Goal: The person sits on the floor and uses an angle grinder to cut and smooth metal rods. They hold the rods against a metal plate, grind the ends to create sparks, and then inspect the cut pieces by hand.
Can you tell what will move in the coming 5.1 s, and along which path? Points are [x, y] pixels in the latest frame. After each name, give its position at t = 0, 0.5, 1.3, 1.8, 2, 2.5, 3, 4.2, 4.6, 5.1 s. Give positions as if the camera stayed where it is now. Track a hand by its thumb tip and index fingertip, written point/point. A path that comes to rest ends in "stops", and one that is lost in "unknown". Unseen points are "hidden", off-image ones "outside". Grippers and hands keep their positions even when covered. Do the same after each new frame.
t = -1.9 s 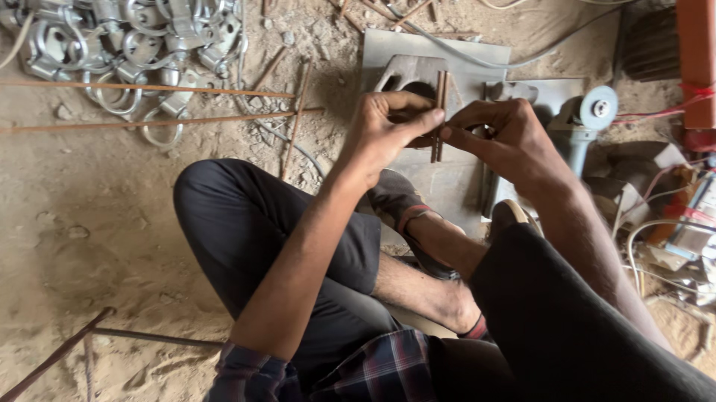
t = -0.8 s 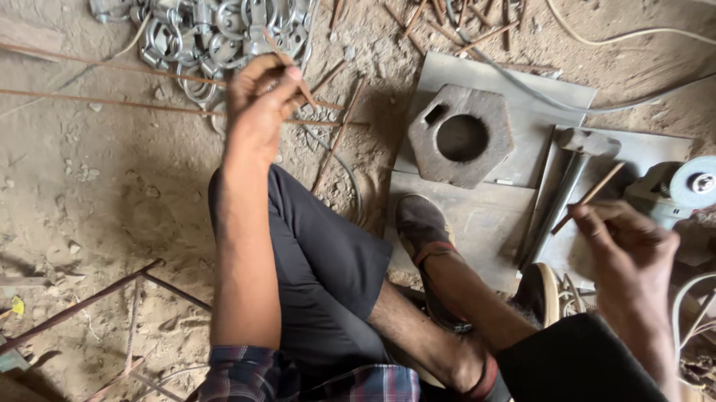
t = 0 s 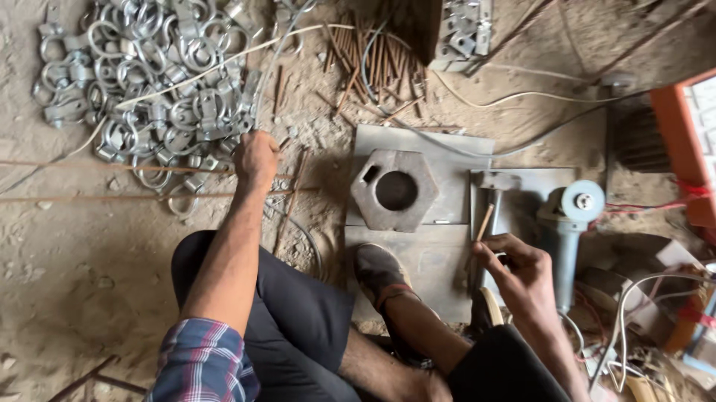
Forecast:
short rusty rod piece: [482, 229] [465, 216] [407, 243] [406, 245] [408, 244] [410, 248] [410, 251] [438, 246] [441, 247] [441, 241]
short rusty rod piece: [282, 145] [305, 176] [398, 241] [400, 243] [402, 243] [402, 248] [402, 251] hidden hidden hidden
medium-length rusty rod: [291, 199] [291, 199] [291, 199] [291, 199] [291, 199] [291, 199] [291, 199] [291, 199] [300, 209] [309, 217]
left hand: [277, 152]/[277, 151] [302, 153]/[302, 152] [395, 249]/[399, 234] [398, 251]/[402, 236] [399, 251]/[402, 236] [401, 257]/[403, 243] [403, 257]/[405, 244] [296, 193]/[292, 188] [293, 203]/[292, 203] [323, 185]/[326, 181]
right hand: [476, 252]/[476, 252] [470, 247]/[473, 239] [406, 265]/[414, 256] [405, 265]/[407, 256] [406, 264]/[410, 256] [405, 267]/[413, 259] [407, 270]/[415, 263] [435, 265]/[442, 258] [440, 266]/[441, 261] [439, 260]/[442, 255]

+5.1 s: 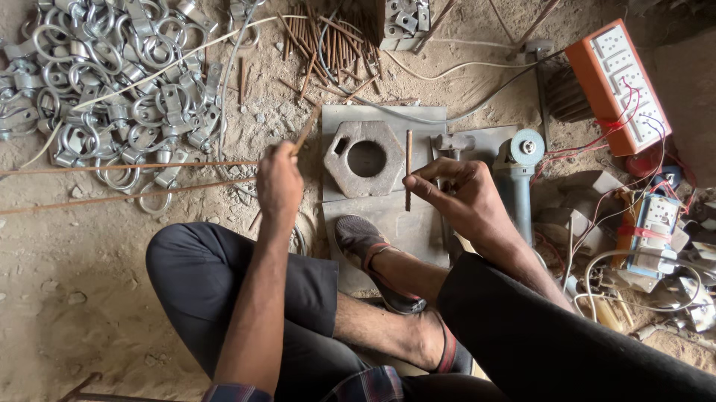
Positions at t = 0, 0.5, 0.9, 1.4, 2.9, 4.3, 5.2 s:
short rusty rod piece: [408, 171] [423, 153] [422, 158] [417, 155] [416, 164] [383, 157] [393, 151]
medium-length rusty rod: [284, 170] [342, 166] [350, 168] [349, 167] [331, 140] [343, 142] [356, 137]
left hand: [290, 158]/[292, 154] [353, 167]/[358, 160] [359, 168]/[361, 163] [358, 170]/[358, 166] [357, 170]/[359, 161] [361, 174]/[353, 156] [362, 172]/[357, 166]
right hand: [409, 186]/[411, 186] [420, 168]/[423, 172] [418, 173]/[421, 174] [414, 172]/[422, 171] [414, 174]/[417, 176] [408, 150]/[397, 140] [412, 185]/[415, 180]

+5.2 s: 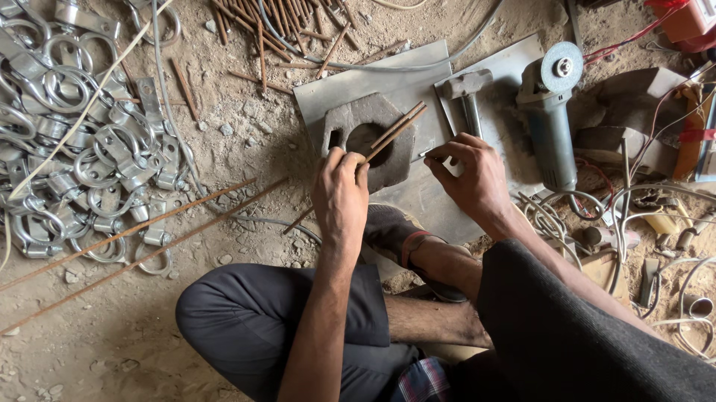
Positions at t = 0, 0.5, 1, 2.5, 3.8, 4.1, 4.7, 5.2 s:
right hand: [429, 163]/[431, 155] [405, 133]/[389, 113] [410, 169]/[400, 136] [419, 161]/[415, 142] [403, 181]/[397, 142] [404, 181]/[398, 143] [407, 187]/[398, 150] [408, 187]/[395, 145]

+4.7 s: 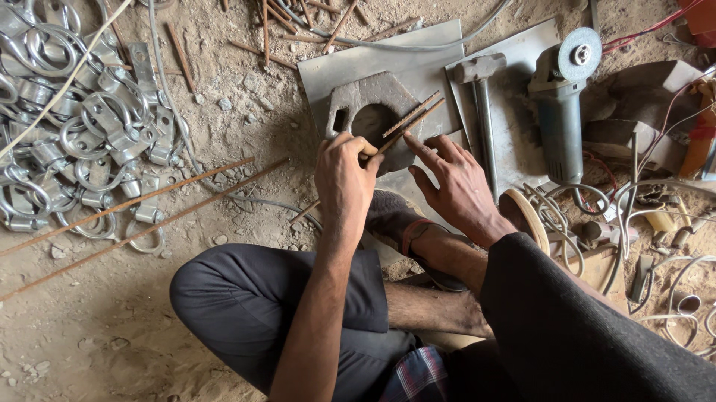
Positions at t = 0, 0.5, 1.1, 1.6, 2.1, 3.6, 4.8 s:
small white chalk piece: hidden hidden hidden hidden hidden [437, 130] [396, 142]
right hand: [414, 172]/[407, 132] [414, 171]/[404, 126] [415, 169]/[405, 125] [414, 170]/[404, 122] [416, 170]/[406, 123] [438, 133]/[441, 126] [395, 150]/[399, 139]

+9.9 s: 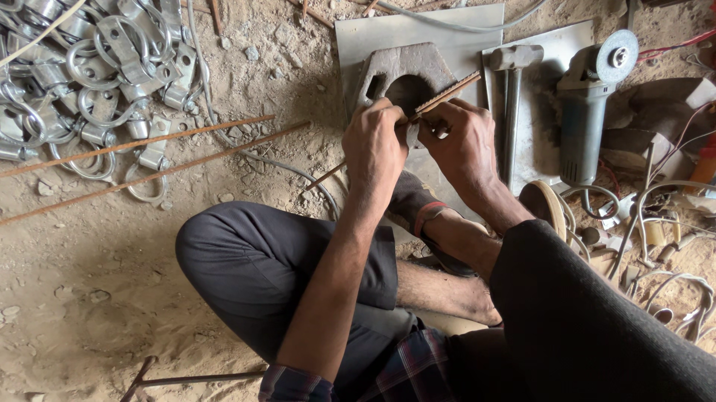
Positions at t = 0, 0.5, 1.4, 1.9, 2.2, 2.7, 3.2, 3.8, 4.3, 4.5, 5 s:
short rusty rod piece: [447, 90] [447, 90] [447, 90] [447, 90] [447, 90] [447, 90] [447, 90] [442, 101] [437, 103] [442, 95] [468, 47]
small white chalk piece: [420, 121] [420, 121] [421, 121] [420, 122] [422, 122] [421, 121] [441, 128] [475, 159] stops
left hand: [391, 135]/[397, 115] [391, 134]/[399, 116] [392, 136]/[399, 117] [393, 136]/[400, 116] [393, 135]/[400, 117] [392, 136]/[400, 116] [400, 128]/[402, 121] [407, 120]/[402, 116] [406, 116]/[400, 113] [408, 120]/[402, 118] [414, 110]/[409, 109]
right hand: [424, 127]/[428, 118] [425, 127]/[431, 121] [425, 125]/[431, 121] [426, 124]/[430, 120] [425, 131]/[430, 125] [425, 132]/[429, 124] [440, 134]/[441, 128] [456, 92]/[451, 87] [462, 80]/[454, 74] [470, 75]/[462, 69] [588, 67]/[607, 45]

